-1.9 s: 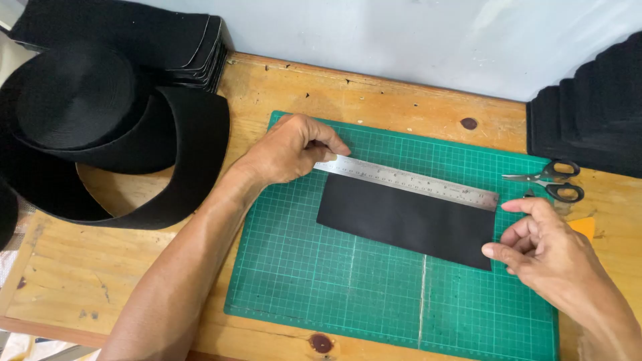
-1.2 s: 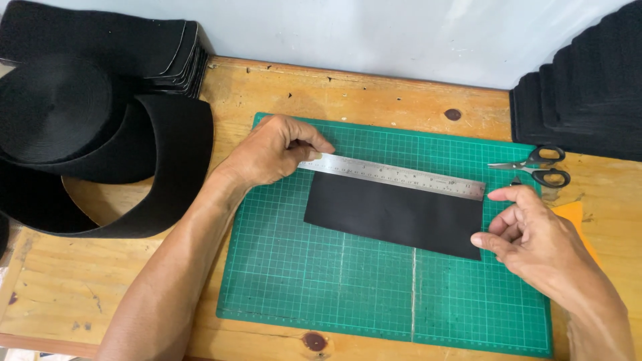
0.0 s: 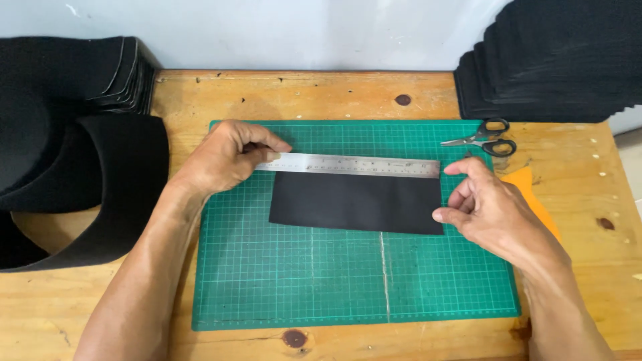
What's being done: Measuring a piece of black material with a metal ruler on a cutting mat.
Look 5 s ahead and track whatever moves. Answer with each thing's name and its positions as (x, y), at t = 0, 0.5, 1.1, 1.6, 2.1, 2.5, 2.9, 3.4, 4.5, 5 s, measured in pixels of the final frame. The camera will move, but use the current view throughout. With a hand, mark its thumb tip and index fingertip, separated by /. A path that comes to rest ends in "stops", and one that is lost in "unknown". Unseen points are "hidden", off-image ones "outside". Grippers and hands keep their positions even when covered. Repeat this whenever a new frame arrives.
metal ruler: (331, 164) (331, 163) (325, 163) (327, 212) (325, 242) stops
black rectangular piece of material: (357, 201) (357, 201) (357, 201) (357, 201) (370, 180) (369, 165) (363, 158) (353, 148) (374, 149) (384, 201)
left hand: (274, 154)/(288, 152) (274, 154)/(290, 151) (260, 160)/(275, 158) (267, 199)/(284, 201) (264, 215)/(280, 223) (298, 166)/(280, 120) (280, 153)/(277, 135) (277, 153)/(277, 136) (281, 155)/(277, 139) (328, 198)/(339, 174)
right hand: (437, 215)/(447, 177) (438, 215)/(445, 177) (438, 214)/(451, 171) (450, 207)/(439, 174) (448, 171)/(457, 173) (449, 163)/(458, 164) (453, 162)/(474, 136) (448, 161)/(466, 137) (450, 158)/(467, 144) (361, 204)/(373, 171)

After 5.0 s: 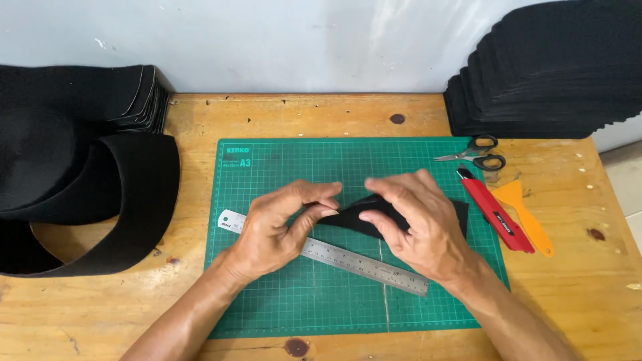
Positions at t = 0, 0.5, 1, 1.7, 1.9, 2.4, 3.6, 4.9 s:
black rectangular piece of material: (379, 213) (395, 173) (347, 175) (359, 173) (358, 173) (355, 175) (361, 173) (353, 171)
left hand: (328, 210)/(337, 188) (321, 194)/(311, 158) (271, 161)/(253, 134) (272, 167)/(266, 133) (269, 169)/(265, 135) (265, 160)/(263, 135) (256, 154)/(264, 142) (268, 206)/(278, 153)
right hand: (358, 216)/(369, 185) (454, 158)/(466, 154) (424, 176)/(421, 170) (440, 173)/(450, 167) (441, 173)/(449, 166) (443, 176)/(449, 168) (438, 177)/(445, 165) (430, 203)/(435, 146)

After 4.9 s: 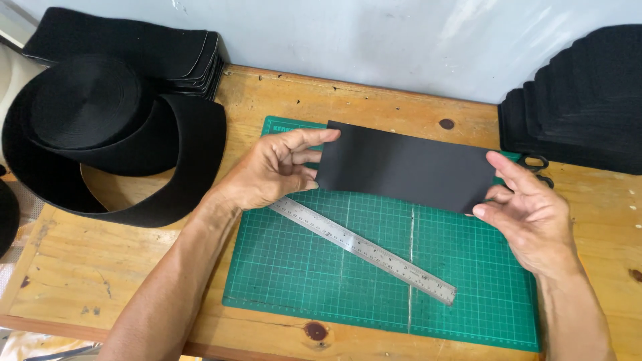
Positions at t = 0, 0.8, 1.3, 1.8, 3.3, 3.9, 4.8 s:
black rectangular piece of material: (407, 167) (394, 165) (395, 167) (396, 172) (408, 274) (400, 217) (382, 195)
left hand: (314, 188)/(334, 137) (311, 156)/(307, 135) (308, 160)/(306, 138) (312, 165)/(311, 141) (350, 203)/(365, 186) (378, 228)/(390, 191) (329, 169)/(325, 130)
right hand: (475, 213)/(491, 156) (473, 213)/(520, 145) (505, 189)/(501, 159) (492, 187)/(499, 161) (435, 244)/(426, 210) (432, 209)/(435, 196) (467, 203)/(478, 178)

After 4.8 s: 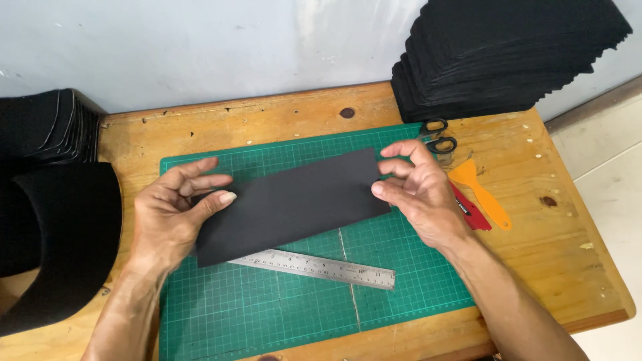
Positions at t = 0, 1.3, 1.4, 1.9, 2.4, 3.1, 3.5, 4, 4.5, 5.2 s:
metal ruler: (285, 263) (285, 263) (283, 261) (282, 273) (261, 223) (275, 229) (280, 239) (279, 241) stops
black rectangular piece of material: (294, 206) (305, 193) (306, 194) (310, 211) (310, 217) (304, 214) (304, 216) (305, 217) (306, 218) (316, 215)
left hand: (230, 197)/(215, 159) (276, 272)/(283, 241) (281, 278)/(291, 245) (263, 278)/(272, 278) (256, 226)/(275, 201) (238, 232)/(257, 214) (233, 243)/(256, 226) (236, 245)/(251, 230) (230, 240)/(252, 229) (229, 242)/(248, 229)
right hand: (379, 186)/(381, 159) (388, 188)/(374, 170) (392, 189)/(375, 171) (389, 197)/(372, 181) (387, 201)/(367, 189) (376, 208)/(377, 215) (380, 219)/(384, 226) (377, 222)/(382, 223) (379, 223)/(383, 226) (385, 222)/(384, 222)

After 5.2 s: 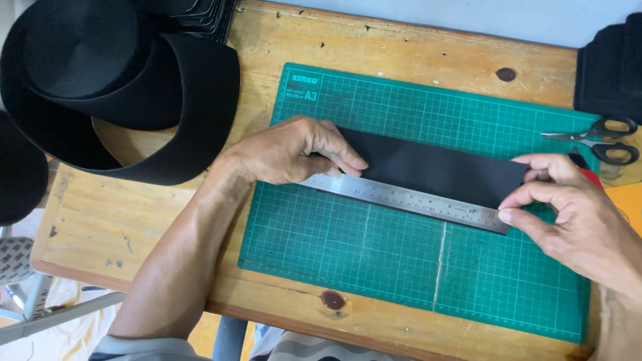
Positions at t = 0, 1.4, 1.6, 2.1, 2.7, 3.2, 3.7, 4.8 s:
metal ruler: (383, 195) (382, 194) (383, 196) (385, 200) (379, 195) (402, 207) (416, 220) (361, 259)
left hand: (339, 173)/(365, 167) (337, 174)/(362, 167) (337, 178)/(364, 165) (330, 126)/(347, 107) (339, 131)/(355, 115) (347, 134)/(357, 127) (345, 138)/(353, 128) (340, 138)/(353, 131)
right hand: (505, 216)/(502, 214) (505, 213)/(503, 211) (506, 215)/(503, 217) (505, 216)/(501, 214) (507, 208)/(507, 217) (536, 235)/(541, 243) (555, 262)/(570, 276) (477, 319)/(482, 328)

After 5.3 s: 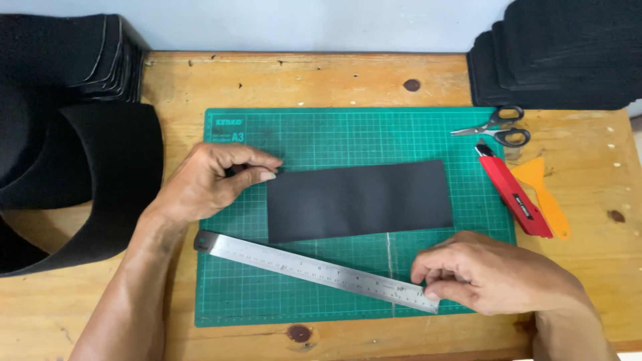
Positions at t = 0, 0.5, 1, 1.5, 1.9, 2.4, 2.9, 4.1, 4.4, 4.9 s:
metal ruler: (316, 271) (324, 241) (326, 192) (333, 164) stops
left hand: (272, 176)/(281, 166) (258, 155)/(272, 165) (256, 182)/(260, 171) (270, 168)/(267, 167) (278, 170)/(277, 172) (266, 165)/(282, 159) (261, 158)/(282, 152) (266, 163)/(277, 152) (266, 164)/(274, 151) (267, 168)/(280, 162)
right hand: (425, 290)/(423, 294) (432, 271)/(440, 284) (449, 200)/(440, 194) (449, 168)/(451, 146) (437, 182)/(446, 147) stops

